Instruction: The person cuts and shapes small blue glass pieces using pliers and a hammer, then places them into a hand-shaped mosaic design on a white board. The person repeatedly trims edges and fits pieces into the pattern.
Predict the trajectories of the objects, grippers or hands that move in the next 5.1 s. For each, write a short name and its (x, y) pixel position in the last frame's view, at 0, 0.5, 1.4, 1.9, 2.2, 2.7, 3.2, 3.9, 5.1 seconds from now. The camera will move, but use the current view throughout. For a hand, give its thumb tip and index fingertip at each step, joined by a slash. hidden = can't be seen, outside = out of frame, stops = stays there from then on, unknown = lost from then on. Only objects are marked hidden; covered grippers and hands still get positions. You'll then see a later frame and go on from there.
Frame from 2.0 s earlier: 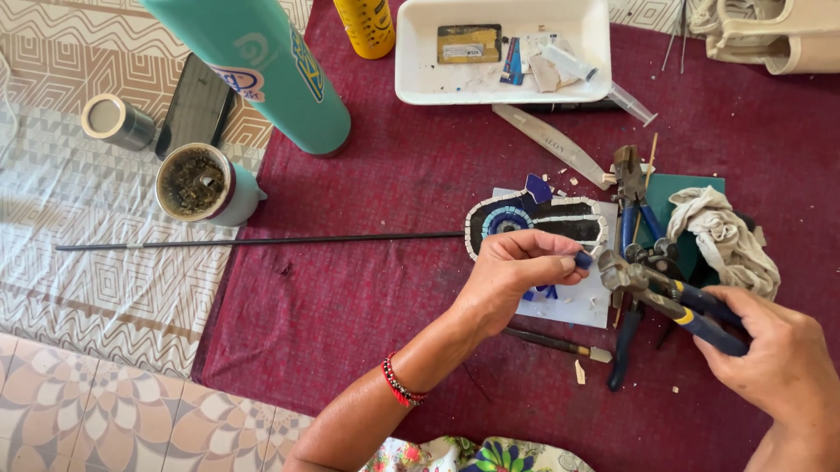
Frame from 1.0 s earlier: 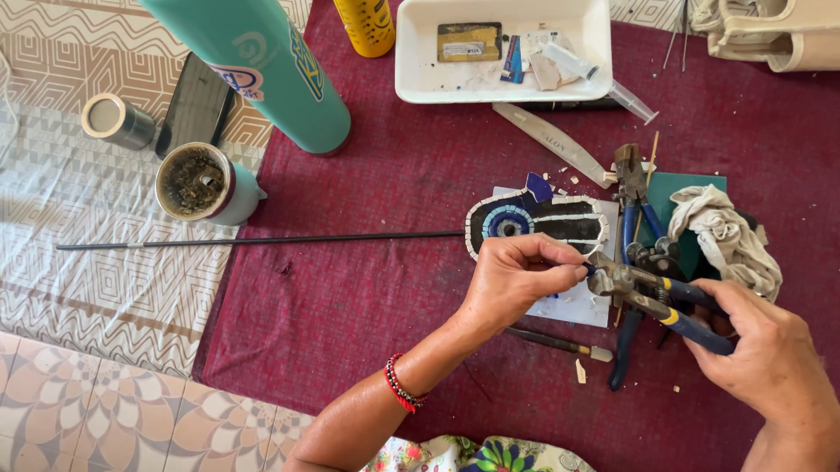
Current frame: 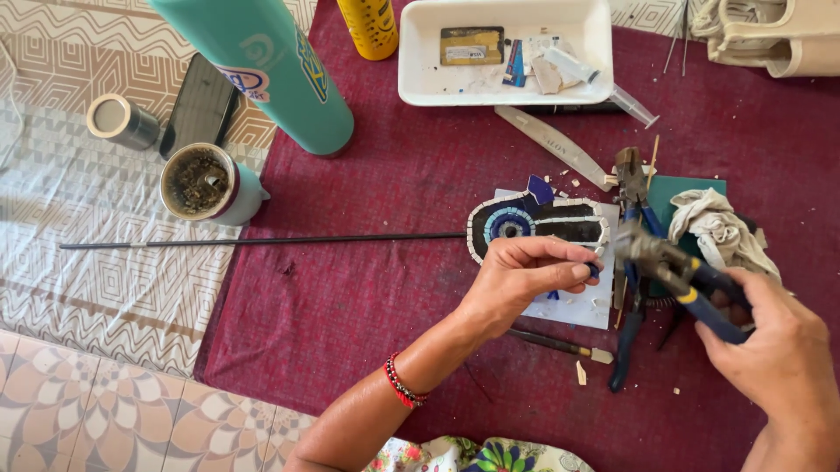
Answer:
nipper pliers with navy and yellow handles: (685, 279) (706, 254) (705, 255) (706, 257) (692, 262) stops
small dark blue glass piece: (592, 270) (595, 274) (599, 274) (598, 269) (591, 272) (580, 299) hidden hidden (468, 204)
left hand: (584, 273)/(591, 261) (591, 285)/(589, 273) (589, 284)/(594, 240) (584, 278)/(582, 215) (586, 280)/(591, 241) (569, 310)/(573, 293) (500, 286)/(505, 270) (442, 219)/(431, 182) (447, 224)/(442, 192)
right hand: (707, 318)/(720, 273) (699, 293)/(748, 254) (710, 315)/(756, 244) (711, 334)/(765, 249) (707, 320)/(748, 247) (584, 303)/(588, 290) (511, 284)/(503, 272) (484, 210)/(480, 189) (468, 205)/(478, 201)

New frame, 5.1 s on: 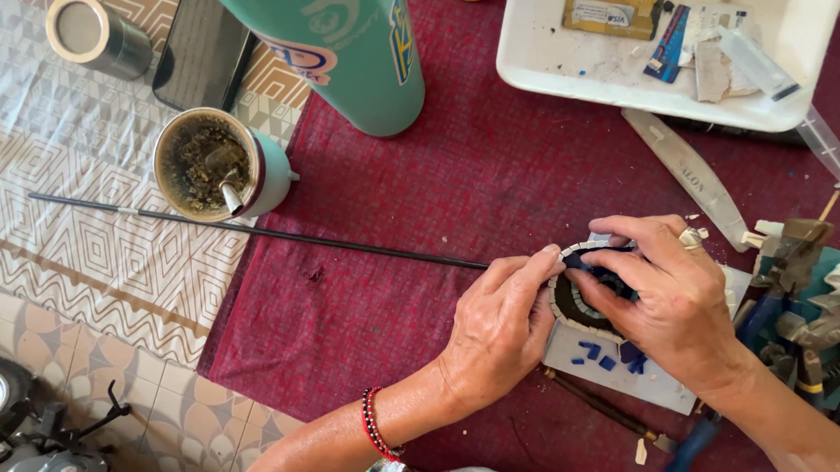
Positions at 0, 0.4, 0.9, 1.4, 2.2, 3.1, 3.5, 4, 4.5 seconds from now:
left hand: (542, 284)/(551, 247) (543, 286)/(555, 251) (549, 295)/(575, 266) (553, 296)/(579, 266) (553, 294)/(577, 264) (561, 271)/(589, 231) (575, 269)/(599, 236) (571, 264)/(578, 226) (569, 252)/(561, 221)
right hand: (575, 262)/(589, 259) (575, 268)/(592, 259) (602, 290)/(594, 275) (598, 284)/(591, 266) (598, 282)/(597, 270) (622, 268)/(618, 265) stops

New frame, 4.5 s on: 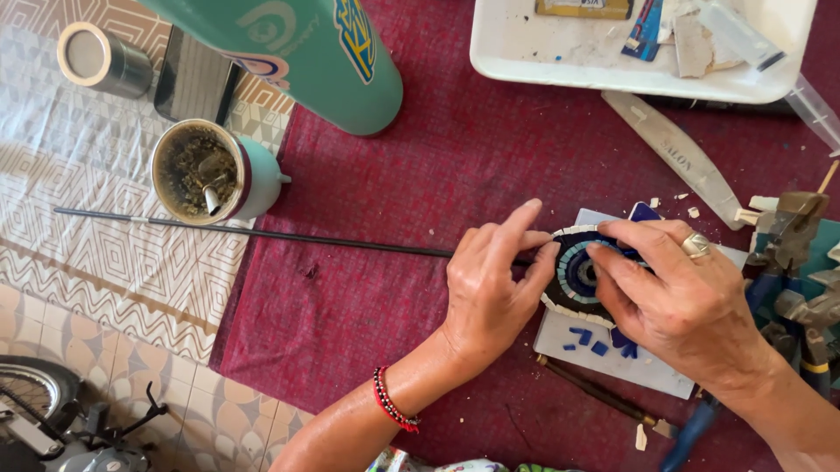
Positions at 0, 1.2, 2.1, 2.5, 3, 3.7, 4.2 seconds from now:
left hand: (548, 237)/(535, 207) (550, 255)/(547, 219) (526, 265)/(530, 225) (519, 266)/(524, 225) (525, 274)/(555, 243) (532, 271)/(558, 243) (508, 271)/(519, 227)
right hand: (597, 251)/(597, 251) (599, 258)/(590, 251) (589, 274)/(571, 260) (598, 265)/(565, 255) (693, 234)/(642, 224) (666, 255)/(600, 238) (675, 258)/(633, 232)

